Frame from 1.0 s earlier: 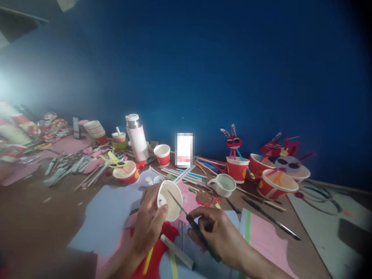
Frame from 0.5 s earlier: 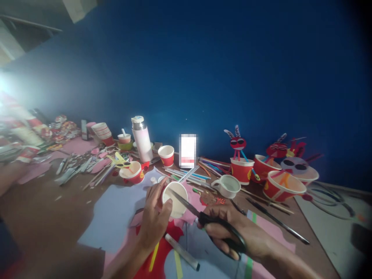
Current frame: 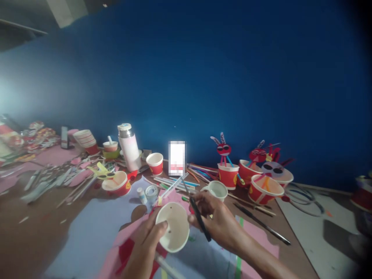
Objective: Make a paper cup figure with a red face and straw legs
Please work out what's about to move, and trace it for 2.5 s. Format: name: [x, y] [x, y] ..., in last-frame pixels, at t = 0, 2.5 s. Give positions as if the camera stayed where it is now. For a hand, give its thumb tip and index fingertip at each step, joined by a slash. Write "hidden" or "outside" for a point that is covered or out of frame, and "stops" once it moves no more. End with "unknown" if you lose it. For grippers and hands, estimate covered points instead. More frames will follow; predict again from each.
red paper cup with punched holes: [172, 227] [180, 225]
black-handled scissors: [196, 211] [235, 260]
left hand: [161, 219]/[166, 208] [154, 207]/[171, 203]
right hand: [190, 217]/[191, 206] [186, 258]/[175, 193]

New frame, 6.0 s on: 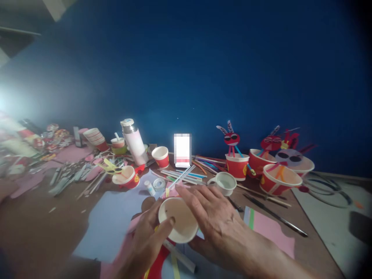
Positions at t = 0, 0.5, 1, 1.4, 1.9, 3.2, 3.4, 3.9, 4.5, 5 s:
red paper cup with punched holes: [178, 220] [179, 212] [183, 222] [180, 245] [208, 177] [192, 201] [191, 200] [195, 201] stops
red paper face with yellow and pink straw legs: [161, 201] [161, 201] [161, 201] [161, 201] [161, 201] [154, 213] [148, 208] [175, 187] [197, 182] [196, 181]
right hand: [189, 229]/[175, 190] [189, 228]/[179, 178] [193, 257]/[183, 181] outside/[176, 198] [206, 187]/[212, 150] [193, 210]/[185, 180] [194, 211]/[185, 180] [194, 185]/[187, 181] [194, 183]/[195, 189] [193, 181]/[194, 187]

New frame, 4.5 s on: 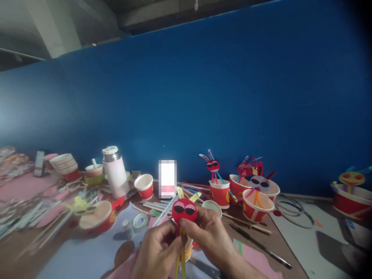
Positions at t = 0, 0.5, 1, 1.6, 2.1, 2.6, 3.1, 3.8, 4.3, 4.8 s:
red paper face with yellow and pink straw legs: [184, 219] [183, 218] [183, 220] [202, 200] [181, 197] [184, 200] [178, 201] [149, 190] [148, 198] [158, 205]
left hand: [188, 232]/[183, 247] [190, 233]/[189, 240] [190, 237]/[188, 241] [164, 217]/[168, 211] [157, 208]/[165, 213] [161, 221]/[167, 220] [186, 225]/[190, 207] [173, 213]/[173, 219] [182, 221]/[178, 223] [181, 222]/[184, 221]
right hand: [181, 221]/[182, 228] [180, 219]/[181, 226] [181, 218]/[179, 227] [200, 203]/[197, 201] [182, 200]/[177, 196] [185, 207]/[180, 201] [176, 212]/[169, 202] [184, 224]/[184, 228] [182, 224]/[183, 226] [186, 224]/[185, 225]

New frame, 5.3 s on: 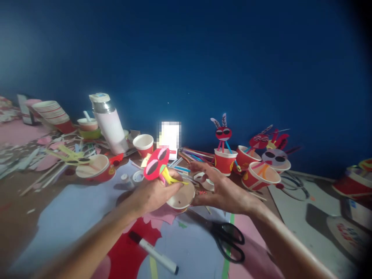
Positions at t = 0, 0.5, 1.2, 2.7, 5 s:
red paper cup with punched holes: [181, 196] [185, 199] [192, 185] [166, 235] [135, 198]
red paper face with yellow and pink straw legs: [159, 168] [190, 181] [129, 170] [135, 251] [135, 251]
left hand: [180, 183]/[182, 183] [178, 189]/[179, 197] [149, 199]/[146, 203] [126, 235]/[130, 227] [148, 208]/[133, 177]
right hand: [194, 201]/[188, 167] [184, 212]/[177, 191] [193, 203]/[188, 173] outside/[166, 212] unknown

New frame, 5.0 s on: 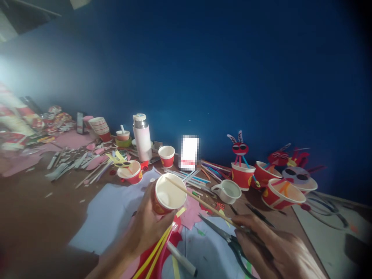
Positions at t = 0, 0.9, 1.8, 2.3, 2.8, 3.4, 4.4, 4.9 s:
red paper cup with punched holes: [169, 195] [171, 194] [177, 198] [185, 210] [190, 225] [192, 231] [172, 197] [187, 229]
long wooden stick: hidden [199, 203] [178, 193] [186, 205] [197, 221] [193, 202] [214, 150] [224, 125]
left hand: [177, 205]/[165, 179] [174, 204]/[164, 179] [173, 206]/[170, 182] [173, 220]/[178, 191] [187, 237]/[188, 201] [192, 246]/[195, 208] [176, 209]/[165, 181] [173, 254]/[183, 205]

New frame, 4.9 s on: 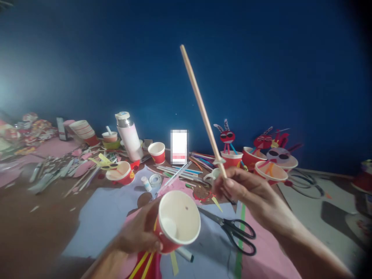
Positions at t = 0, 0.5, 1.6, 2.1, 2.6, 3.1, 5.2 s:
red paper cup with punched holes: [177, 222] [179, 227] [147, 183] [148, 183] [165, 194] [187, 216] [172, 208]
long wooden stick: [204, 115] [148, 161] hidden hidden [186, 197] [173, 191] hidden
left hand: [163, 247]/[173, 199] [170, 204]/[181, 211] [141, 186]/[137, 168] [142, 187]/[142, 167] [160, 202]/[158, 177] [185, 231]/[181, 195] [155, 205]/[162, 189]
right hand: [224, 179]/[218, 186] [183, 204]/[182, 212] unknown

